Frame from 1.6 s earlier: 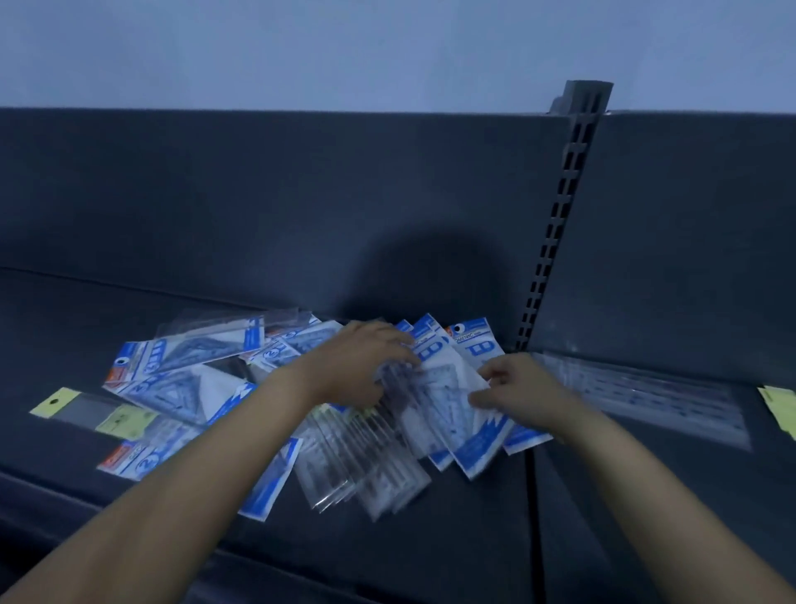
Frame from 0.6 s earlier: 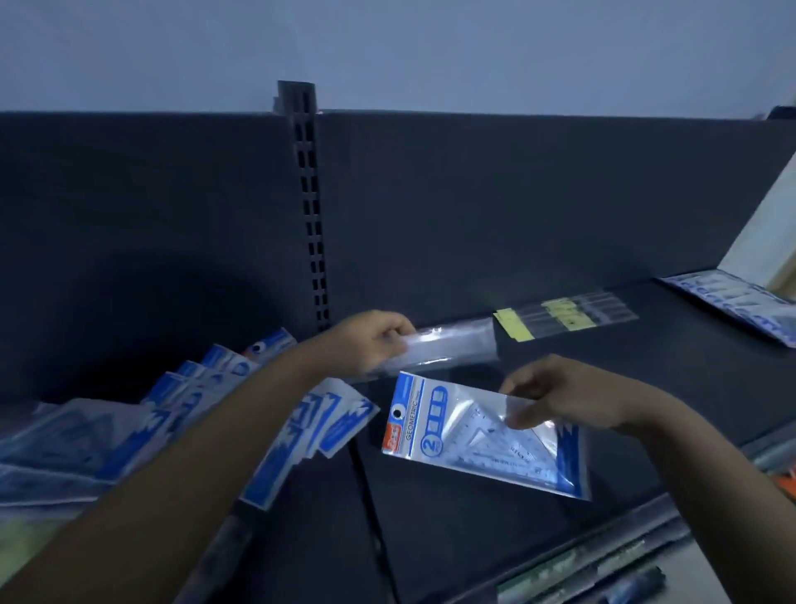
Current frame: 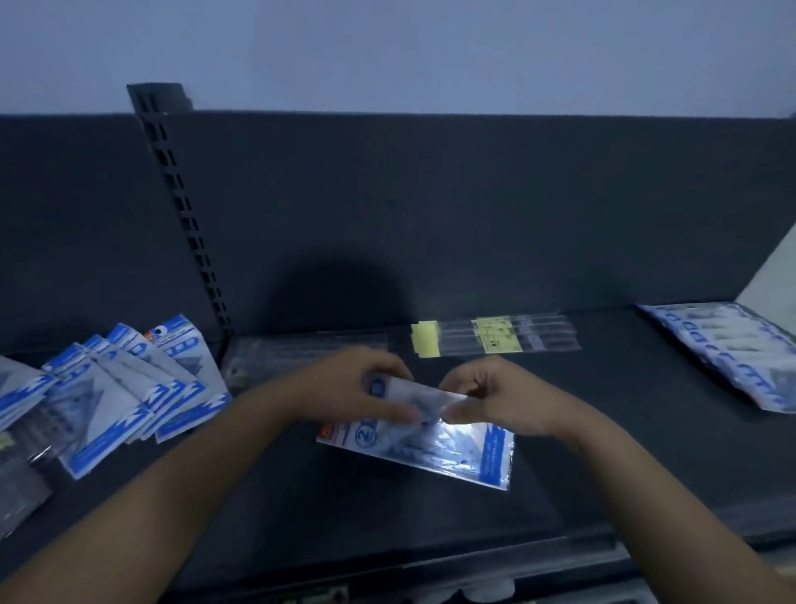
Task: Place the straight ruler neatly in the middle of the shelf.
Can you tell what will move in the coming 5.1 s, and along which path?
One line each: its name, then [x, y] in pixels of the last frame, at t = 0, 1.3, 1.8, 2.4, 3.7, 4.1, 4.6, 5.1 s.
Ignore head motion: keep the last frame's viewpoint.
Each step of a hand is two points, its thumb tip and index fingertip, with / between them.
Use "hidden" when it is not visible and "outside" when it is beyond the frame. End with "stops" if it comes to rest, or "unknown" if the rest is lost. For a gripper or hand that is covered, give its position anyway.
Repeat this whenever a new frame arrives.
blue-and-white set square pack: [417, 433] outside outside stops
blue-and-white set square pack: hidden hidden hidden [42, 488] [46, 412] [38, 411] [91, 414] [236, 437]
clear ruler with yellow label: hidden hidden hidden hidden hidden outside [26, 389] [175, 368]
left hand: [420, 415]/[415, 396] outside/[775, 358] [698, 448]/[593, 388] outside/[18, 558] outside [11, 362]/outside [70, 362]/[92, 356] [208, 342]/[208, 354]
right hand: [444, 416]/[440, 411] outside [772, 436]/[696, 366] [233, 499]/[232, 445] [79, 402]/[127, 374] [100, 398]/[116, 395] [138, 422]/[154, 402] [293, 430]/[295, 432]

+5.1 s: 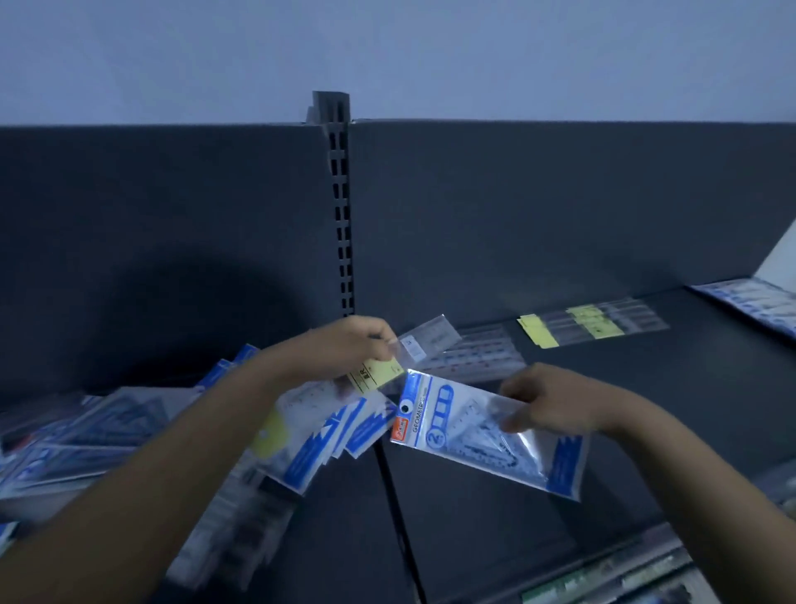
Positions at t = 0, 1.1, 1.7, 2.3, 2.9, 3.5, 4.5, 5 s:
blue-and-white set square pack: [489, 435] [754, 372] outside outside outside stops
clear ruler with yellow label: [363, 380] [608, 334] stops
blue-and-white set square pack: hidden hidden hidden hidden hidden [356, 453] [252, 431] [264, 418]
clear ruler with yellow label: hidden hidden hidden hidden hidden hidden [124, 468] [137, 407]
left hand: [393, 350]/[395, 362] [650, 313]/[629, 307] outside outside outside/[700, 388] [390, 574]/[276, 544] [182, 463]/[173, 453] [183, 363]/[203, 345]
right hand: [501, 426]/[518, 425] [755, 362]/[753, 366] outside outside outside [475, 539]/[423, 481] [257, 444]/[299, 396] [305, 409]/[307, 394]

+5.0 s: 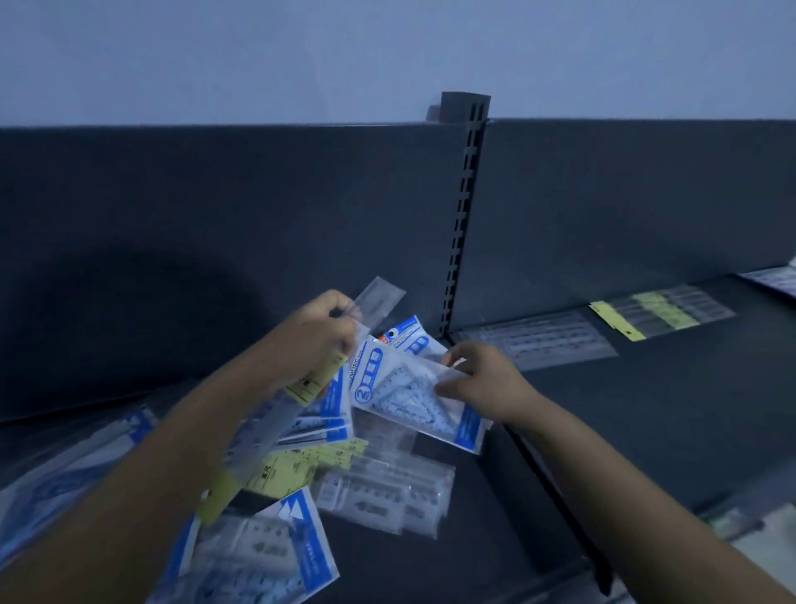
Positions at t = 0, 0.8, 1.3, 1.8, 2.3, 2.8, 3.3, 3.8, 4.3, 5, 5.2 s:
blue-and-white set square pack: [417, 394] [765, 428] outside outside outside stops
clear ruler with yellow label: [311, 384] [644, 390] [680, 326] stops
blue-and-white set square pack: hidden hidden hidden hidden hidden hidden [288, 404] [288, 404] [288, 404] [281, 389] [293, 386]
clear ruler with yellow label: hidden hidden hidden hidden hidden hidden hidden hidden hidden [198, 501] [173, 469]
left hand: [354, 342]/[361, 327] [654, 376]/[660, 358] [687, 326]/[690, 315] outside outside outside outside [712, 497]/[598, 475] [270, 554]/[219, 509] [238, 503]/[214, 479] [233, 445]/[222, 452]
right hand: [437, 387]/[441, 373] [767, 427]/[752, 416] outside outside outside outside outside [747, 457]/[680, 392] [416, 489]/[373, 439] [278, 397]/[304, 351] [279, 400]/[294, 369]

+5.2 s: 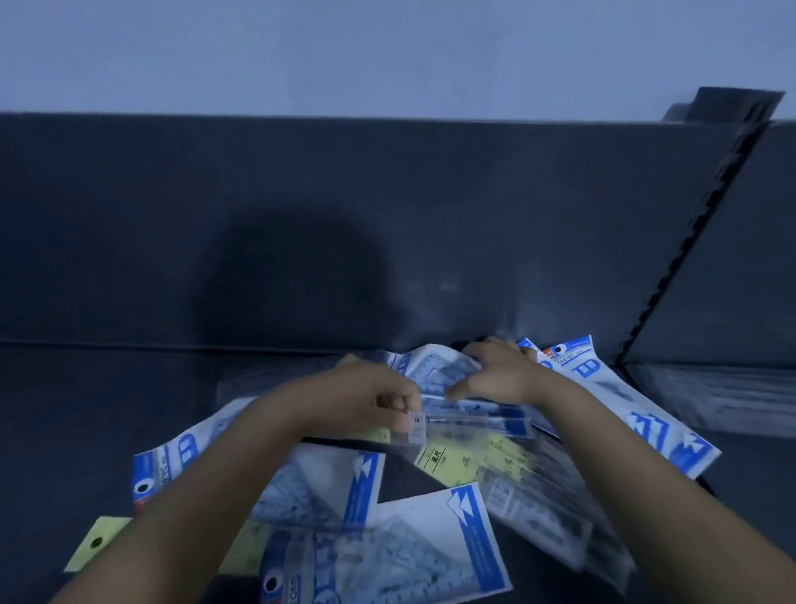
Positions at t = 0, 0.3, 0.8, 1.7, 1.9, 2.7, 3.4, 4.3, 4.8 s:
blue-and-white set square pack: [454, 380] [474, 376] [760, 491] outside outside outside outside outside outside
clear ruler with yellow label: [361, 430] [427, 341] [647, 383] outside outside outside stops
left hand: [412, 423]/[407, 428] [451, 315]/[448, 321] [667, 372]/[694, 364] outside outside outside outside outside outside
right hand: [444, 390]/[455, 363] [478, 384]/[499, 374] outside outside outside outside outside outside outside

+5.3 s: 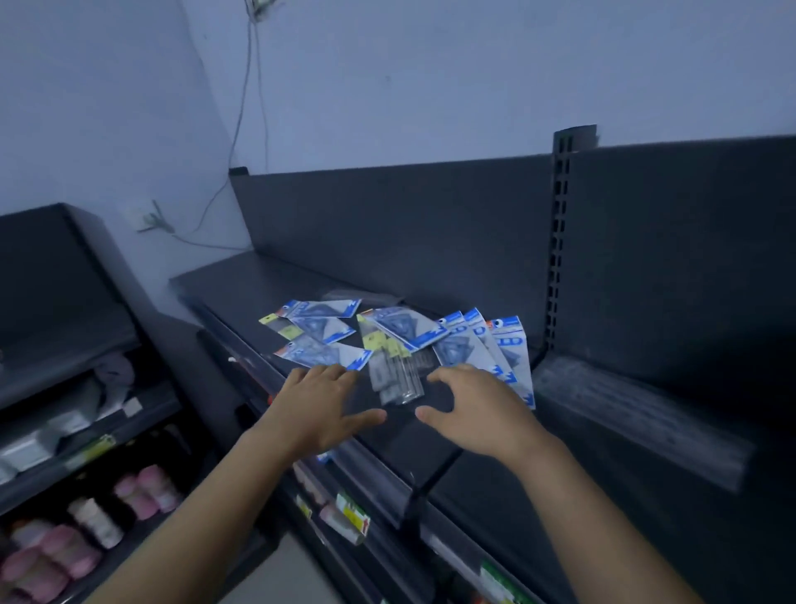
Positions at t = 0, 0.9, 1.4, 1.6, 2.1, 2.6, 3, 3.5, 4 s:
clear ruler with yellow label: hidden hidden [405, 345] [389, 323] [364, 332] [392, 338] [467, 382] outside outside
clear ruler with yellow label: hidden hidden [416, 360] [400, 337] [372, 350] [396, 358] [471, 403] outside outside
left hand: [385, 411]/[360, 373] [375, 343]/[396, 324] [369, 324]/[377, 321] [351, 309]/[347, 306] [327, 315]/[325, 313] [352, 318]/[347, 316] [402, 359]/[402, 344] [622, 448]/[622, 435] outside
right hand: [414, 408]/[427, 383] [371, 368]/[393, 350] [384, 339]/[381, 334] [367, 323]/[370, 324] [346, 330]/[355, 342] [368, 337]/[364, 335] [438, 391]/[433, 392] outside outside

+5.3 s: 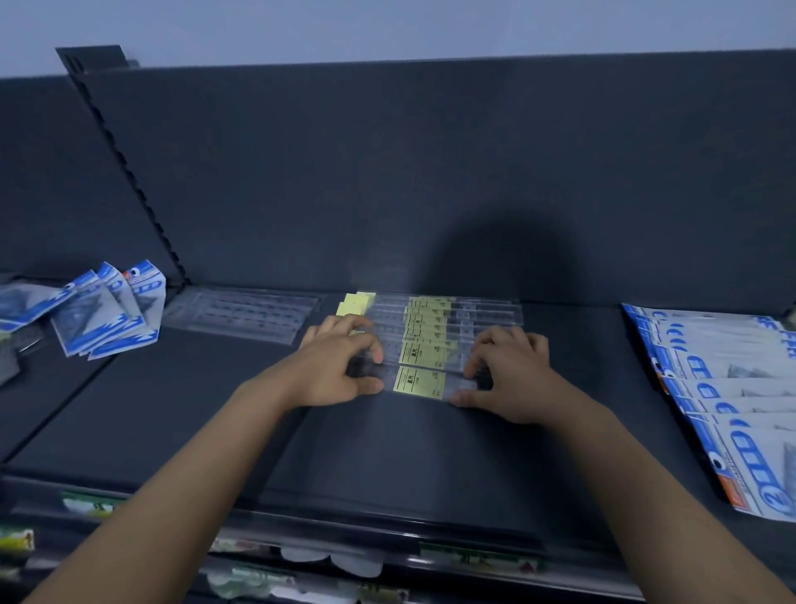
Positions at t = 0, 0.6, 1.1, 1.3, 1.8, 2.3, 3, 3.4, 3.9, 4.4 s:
clear ruler with yellow label: [420, 384] [405, 360] stops
clear ruler with yellow label: hidden hidden hidden hidden outside outside outside outside outside [54, 306]
clear ruler in plain sleeve: hidden hidden hidden hidden hidden [4, 364] [14, 333] [3, 339] outside [150, 327]
left hand: [381, 384]/[382, 363] [357, 353]/[352, 310] [4, 383]/[12, 329] outside outside outside outside outside outside [72, 280]/[68, 288]
right hand: [442, 397]/[460, 379] [418, 350]/[422, 316] [22, 387]/[51, 357] outside outside/[4, 363] outside/[19, 327] outside/[29, 355] [9, 344]/[17, 336] outside [175, 332]/[170, 324]

